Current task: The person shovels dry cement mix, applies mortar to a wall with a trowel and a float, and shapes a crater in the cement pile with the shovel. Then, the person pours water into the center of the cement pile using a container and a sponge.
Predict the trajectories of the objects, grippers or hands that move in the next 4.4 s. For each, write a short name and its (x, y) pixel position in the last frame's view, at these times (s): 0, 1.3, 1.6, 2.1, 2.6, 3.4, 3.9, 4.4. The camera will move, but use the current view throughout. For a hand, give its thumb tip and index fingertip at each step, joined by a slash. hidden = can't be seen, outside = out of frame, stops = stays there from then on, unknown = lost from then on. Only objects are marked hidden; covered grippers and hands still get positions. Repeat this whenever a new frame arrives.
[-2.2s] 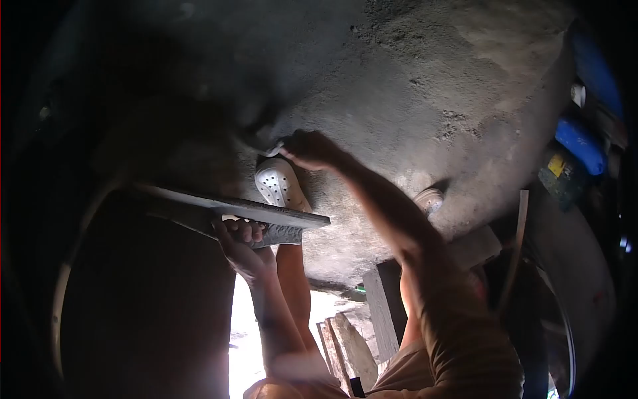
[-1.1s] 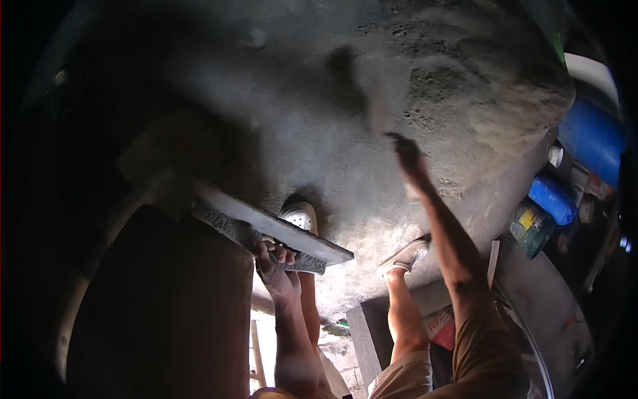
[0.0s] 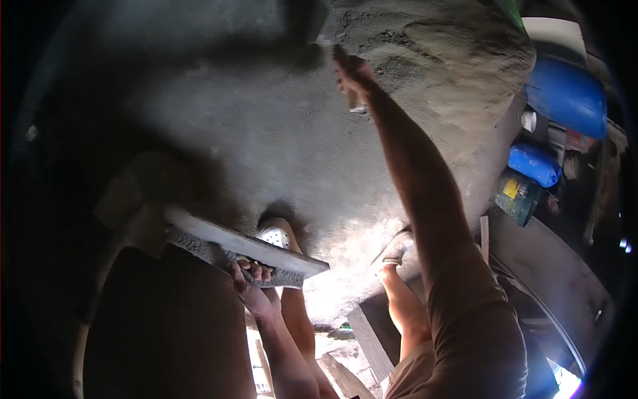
rectangular plastering float: (244, 251) (409, 219) (437, 261) (437, 270) (463, 291) stops
wooden-handled trowel: (329, 45) (442, 300) (442, 311) (445, 307) (441, 315) stops
left hand: (229, 264)/(245, 267) (483, 285)/(476, 281) (476, 296)/(471, 293) (469, 300)/(467, 290) (505, 312)/(497, 306) unknown
right hand: (332, 53)/(334, 70) (437, 325)/(439, 320) (441, 327)/(440, 326) (447, 317)/(446, 316) (497, 317)/(494, 315) (486, 366)/(480, 361) (577, 309)/(576, 295) (497, 394)/(492, 389)

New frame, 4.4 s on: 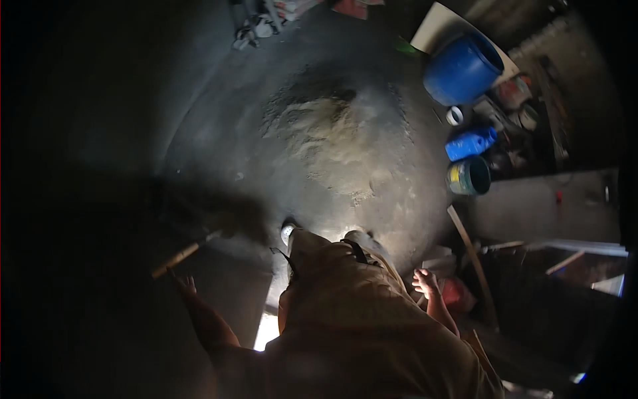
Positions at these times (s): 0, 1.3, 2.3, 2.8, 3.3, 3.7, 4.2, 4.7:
shovel with black D-grip: (189, 251) (223, 210) (489, 140) (411, 88) (392, 148) (410, 171) (416, 169) (438, 104)
left hand: (170, 273)/(171, 273) (232, 198)/(225, 195) (485, 129)/(482, 126) (404, 87)/(403, 86) (382, 127)/(368, 123) (401, 148)/(397, 150) (414, 146)/(414, 150) (418, 83)/(421, 85)
right hand: (416, 271)/(415, 273) (425, 248)/(430, 241) (602, 212)/(610, 204) (462, 63)/(466, 63) (427, 174)/(427, 171) (458, 216)/(459, 209) (491, 220)/(489, 218) (556, 141)/(555, 143)

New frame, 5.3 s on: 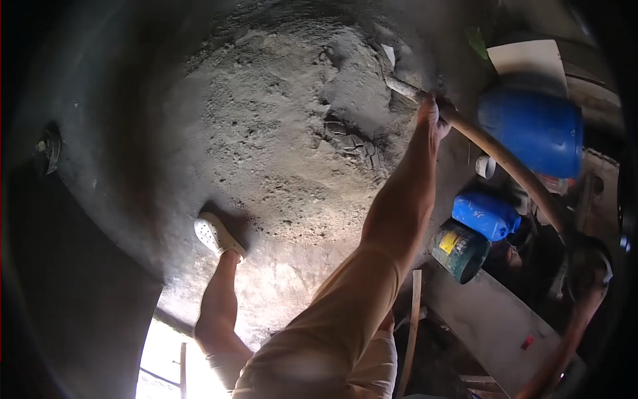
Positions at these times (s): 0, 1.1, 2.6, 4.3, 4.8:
shovel with black D-grip: (469, 130) (482, 264) (514, 73) (470, 250) (469, 269)
left hand: (438, 91)/(440, 94) (414, 183)/(421, 189) (468, 56)/(470, 60) (444, 204)/(445, 207) (431, 215)/(432, 219)
right hand: (601, 260)/(598, 255) (544, 346)/(561, 334) unknown

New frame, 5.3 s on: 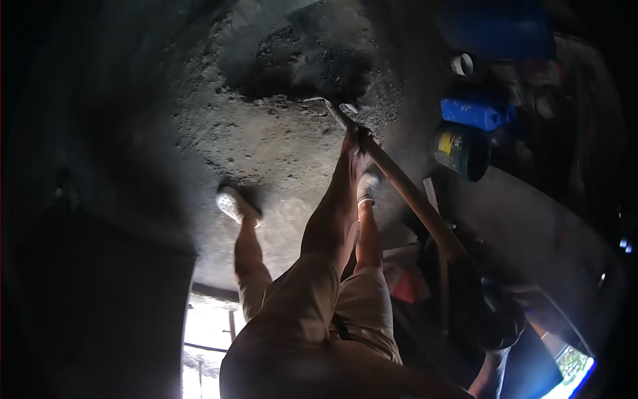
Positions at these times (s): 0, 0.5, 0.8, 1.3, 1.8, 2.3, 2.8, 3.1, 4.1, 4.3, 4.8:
shovel with black D-grip: (394, 175) (367, 223) (353, 247) (260, 212) (215, 250) (200, 195) (137, 90) (112, 94) outside outside outside
left hand: (358, 118)/(362, 127) (344, 154)/(341, 159) (335, 175)/(332, 178) (286, 163)/(284, 168) (251, 173)/(245, 176) (244, 152)/(240, 154) (207, 103)/(203, 106) (192, 104)/(189, 107) (191, 23)/(185, 24) (194, 19)/(187, 23) (196, 22)/(192, 22)
right hand: (511, 308)/(516, 311) (422, 356)/(432, 364) (396, 388)/(409, 391) outside outside outside unknown

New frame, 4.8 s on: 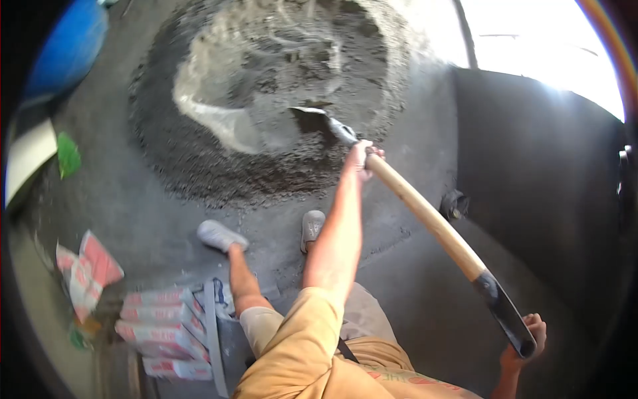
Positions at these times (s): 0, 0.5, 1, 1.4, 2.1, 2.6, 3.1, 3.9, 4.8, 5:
shovel with black D-grip: (409, 195) (338, 255) (338, 232) (297, 220) (263, 227) (271, 269) (286, 304) (346, 250) (356, 268) (400, 267)
left hand: (371, 142)/(371, 146) (335, 175)/(336, 179) (325, 171)/(324, 173) (306, 172)/(306, 176) (277, 175)/(275, 178) (279, 198)/(279, 200) (274, 212)/(272, 211) (312, 184)/(309, 186) (320, 194)/(315, 195) (361, 206)/(357, 206)
right hand: (517, 333)/(523, 335) outside outside/(441, 396) outside outside outside outside (422, 353)/(430, 348) (430, 360)/(435, 355) (470, 345)/(472, 343)

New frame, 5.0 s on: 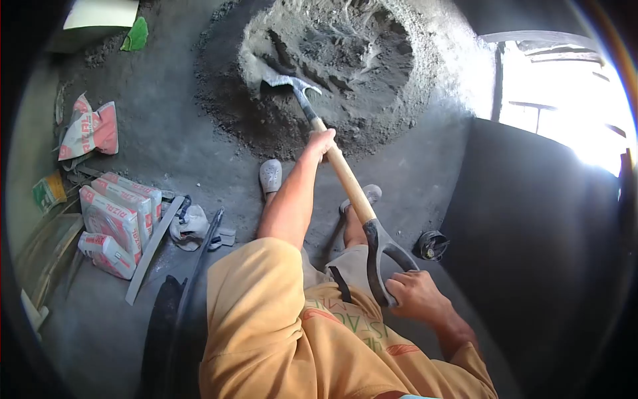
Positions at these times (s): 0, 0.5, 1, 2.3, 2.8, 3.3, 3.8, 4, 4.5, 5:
shovel with black D-grip: (342, 172) (443, 209) (390, 169) (473, 155) (533, 126) (555, 76) outside outside hidden hidden
left hand: (333, 133)/(331, 136) (415, 166)/(410, 168) (362, 126)/(357, 129) (436, 125)/(435, 128) (492, 104)/(491, 108) (508, 58)/(509, 61) outside/(459, 1) outside outside outside
right hand: (392, 301)/(395, 292) (495, 302)/(501, 300) (447, 269)/(452, 259) (531, 216)/(532, 212) (591, 181)/(593, 178) (591, 93)/(592, 90) unknown

